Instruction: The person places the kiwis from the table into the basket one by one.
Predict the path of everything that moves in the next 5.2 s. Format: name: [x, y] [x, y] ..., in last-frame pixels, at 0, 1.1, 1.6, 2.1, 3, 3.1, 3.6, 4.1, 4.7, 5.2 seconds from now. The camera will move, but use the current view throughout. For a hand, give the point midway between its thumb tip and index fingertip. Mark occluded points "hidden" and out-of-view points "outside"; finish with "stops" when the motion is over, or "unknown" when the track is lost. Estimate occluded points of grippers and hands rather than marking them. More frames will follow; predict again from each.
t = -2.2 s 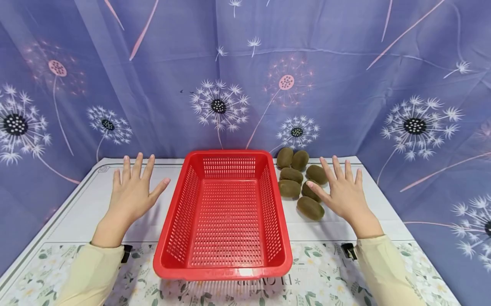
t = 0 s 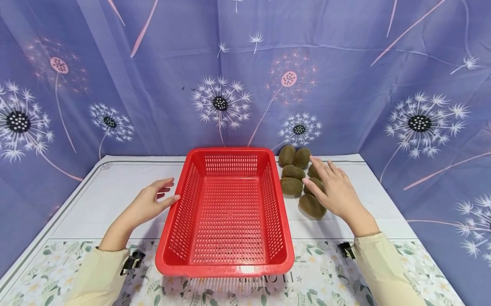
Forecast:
brown kiwi: [312, 207] [312, 207] [312, 207] [312, 207] [311, 205] [311, 205] [309, 204] [310, 204] [307, 199] [305, 192]
right hand: [310, 168] [311, 170] [312, 176] [313, 187] [311, 201] [311, 202] [311, 205] [312, 204] [308, 199] [308, 190]

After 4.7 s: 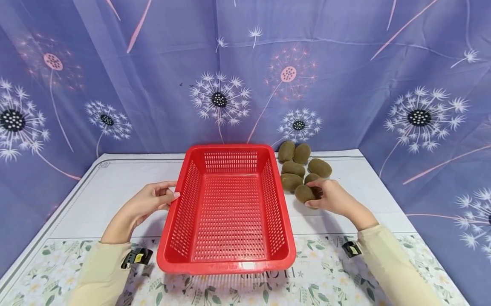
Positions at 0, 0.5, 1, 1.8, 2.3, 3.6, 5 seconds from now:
brown kiwi: [308, 196] [306, 188] [300, 172] [259, 149] [229, 154] [200, 232] [203, 246]
right hand: [309, 195] [309, 186] [302, 170] [260, 148] [230, 154] [203, 232] [205, 237]

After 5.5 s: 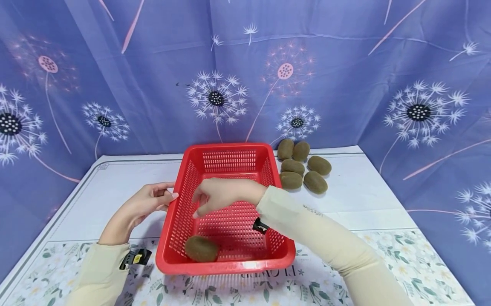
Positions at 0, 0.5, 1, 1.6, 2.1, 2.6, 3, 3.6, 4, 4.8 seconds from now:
brown kiwi: [315, 182] [315, 182] [315, 182] [315, 182] [315, 182] [313, 183] [313, 183] [313, 185] [313, 183] [310, 171]
right hand: [197, 211] [230, 163] [275, 149] [306, 161] [318, 170] [318, 175] [316, 178] [317, 180] [318, 178] [315, 167]

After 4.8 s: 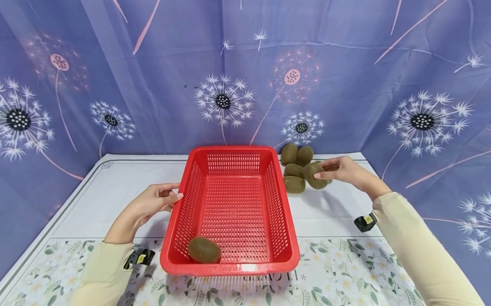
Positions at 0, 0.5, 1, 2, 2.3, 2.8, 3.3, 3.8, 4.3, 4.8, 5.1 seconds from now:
brown kiwi: [316, 175] [304, 166] [282, 161] [237, 167] [226, 175] [214, 197] [213, 217] [215, 225] stops
right hand: [319, 171] [307, 162] [286, 158] [239, 165] [228, 174] [215, 197] [217, 217] [218, 221] [217, 222] [216, 220] [213, 210]

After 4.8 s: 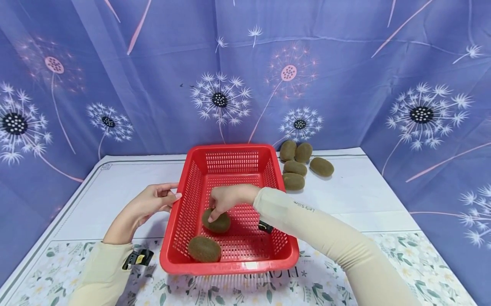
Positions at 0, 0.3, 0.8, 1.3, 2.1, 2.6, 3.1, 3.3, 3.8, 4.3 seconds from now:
right hand: [214, 219] [212, 209] [219, 181] [254, 150] [291, 160] [293, 171] [294, 175] [294, 176] [292, 182] [292, 185]

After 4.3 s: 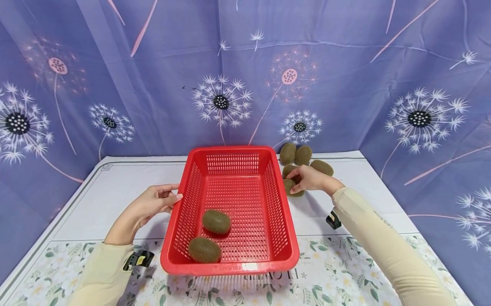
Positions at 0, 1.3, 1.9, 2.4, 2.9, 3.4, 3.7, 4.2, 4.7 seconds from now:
brown kiwi: [293, 187] [294, 171] [286, 152] [263, 148] [242, 150] [222, 159] [214, 171] [215, 185] [219, 197]
right hand: [292, 187] [297, 166] [288, 150] [265, 146] [243, 147] [223, 158] [216, 169] [216, 186] [223, 196]

